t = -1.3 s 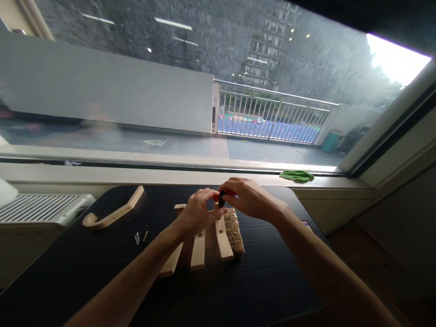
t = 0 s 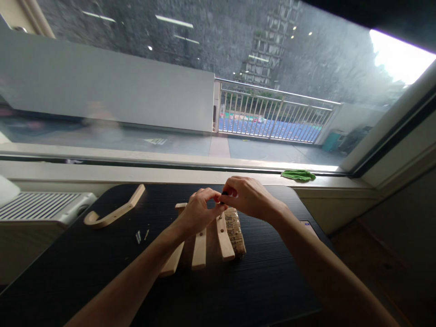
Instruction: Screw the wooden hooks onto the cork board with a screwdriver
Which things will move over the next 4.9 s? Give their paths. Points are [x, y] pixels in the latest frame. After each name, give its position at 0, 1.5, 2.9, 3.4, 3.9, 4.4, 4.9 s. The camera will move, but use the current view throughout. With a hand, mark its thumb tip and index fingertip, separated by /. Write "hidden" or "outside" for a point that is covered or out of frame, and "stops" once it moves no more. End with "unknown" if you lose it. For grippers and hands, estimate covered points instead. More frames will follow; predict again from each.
left hand: [224, 206]/[224, 203] [225, 205]/[226, 204] [224, 206]/[226, 204] [223, 207]/[225, 205] [224, 207]/[225, 205] [222, 206]/[225, 203] [183, 204]/[183, 189]
right hand: [221, 198]/[225, 195] [222, 196]/[225, 195] [223, 196]/[222, 193] [222, 197]/[222, 193] [222, 196]/[226, 193] [221, 196]/[223, 194] [227, 205]/[223, 206]

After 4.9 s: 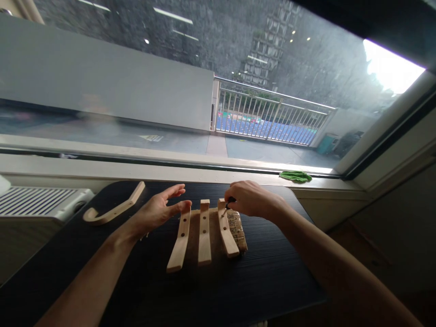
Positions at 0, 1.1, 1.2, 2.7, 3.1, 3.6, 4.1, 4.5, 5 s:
red and black screwdriver: [230, 202] [244, 240] [247, 253] [257, 295] [257, 301] [259, 303] [262, 298] [263, 303] [265, 312]
cork board with wooden hooks: [211, 234] [210, 248] [211, 258] [210, 269] stops
left hand: [188, 202]/[186, 187] [189, 242]/[195, 229] [186, 253]/[194, 239] [183, 270]/[195, 249] [183, 270]/[196, 250] stops
right hand: [231, 203]/[227, 204] [253, 251]/[242, 242] [258, 266]/[245, 254] [264, 307]/[263, 292] [264, 312]/[263, 294] [267, 312]/[266, 294] [267, 314]/[263, 291] [270, 318]/[264, 298] outside/[260, 300]

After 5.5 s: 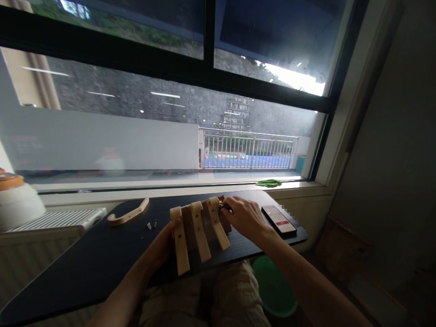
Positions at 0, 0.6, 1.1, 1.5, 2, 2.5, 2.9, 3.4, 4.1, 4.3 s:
red and black screwdriver: [225, 206] [224, 208] [221, 204] [212, 202] [210, 197] [210, 199] [211, 198] [214, 199] [214, 197] [215, 196]
left hand: [183, 223]/[191, 220] [184, 223]/[189, 218] [192, 215]/[198, 222] [183, 215]/[183, 217] [214, 236]/[215, 232] [214, 236]/[215, 233] [215, 236]/[216, 233] [216, 236]/[215, 232] [209, 202]/[206, 199] [215, 198]/[211, 196]
right hand: [225, 209]/[225, 207] [223, 210]/[223, 209] [219, 205]/[221, 204] [212, 202]/[213, 200] [208, 197]/[208, 192] [211, 193]/[205, 189] [214, 190]/[208, 188] [210, 191]/[214, 192] stops

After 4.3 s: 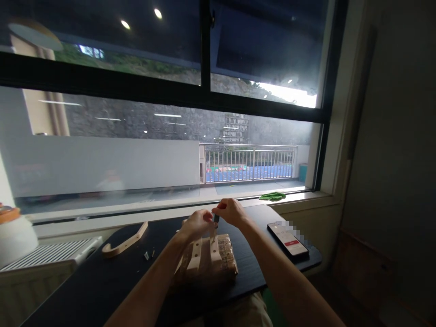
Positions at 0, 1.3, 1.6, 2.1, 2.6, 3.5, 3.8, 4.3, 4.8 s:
left hand: [217, 221]/[213, 218] [218, 211]/[218, 207] [221, 212]/[222, 208] [218, 212]/[218, 205] [217, 212]/[216, 208] [223, 214]/[221, 209] stops
right hand: [213, 210]/[218, 212] [226, 237]/[226, 233] [226, 237]/[226, 233] [216, 231]/[216, 229] [215, 234]/[215, 231] unknown

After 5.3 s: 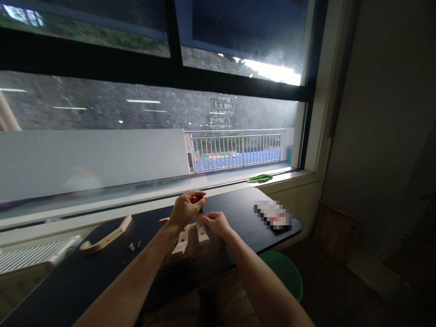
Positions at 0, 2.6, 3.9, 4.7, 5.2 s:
right hand: [202, 221]/[203, 218] [191, 200]/[193, 198] [193, 199]/[194, 196] stops

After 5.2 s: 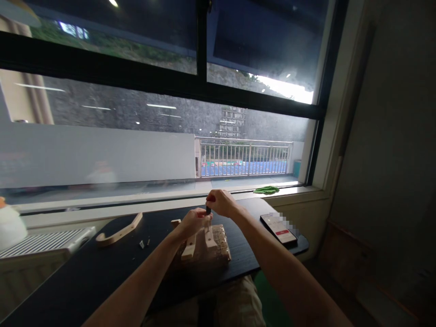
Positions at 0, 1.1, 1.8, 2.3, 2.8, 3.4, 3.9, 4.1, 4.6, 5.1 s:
red and black screwdriver: [208, 207] [209, 207] [208, 208] [208, 208] [208, 208] [207, 209] [208, 209] [209, 206] [220, 210] [218, 209]
right hand: [206, 204]/[207, 200] [206, 203]/[207, 202] [206, 204]/[208, 202] [206, 204]/[206, 202] [206, 205]/[208, 203] [206, 205]/[206, 203] [205, 204]/[206, 202] [206, 207]/[210, 202] [218, 205]/[219, 202] [215, 209]/[215, 204]

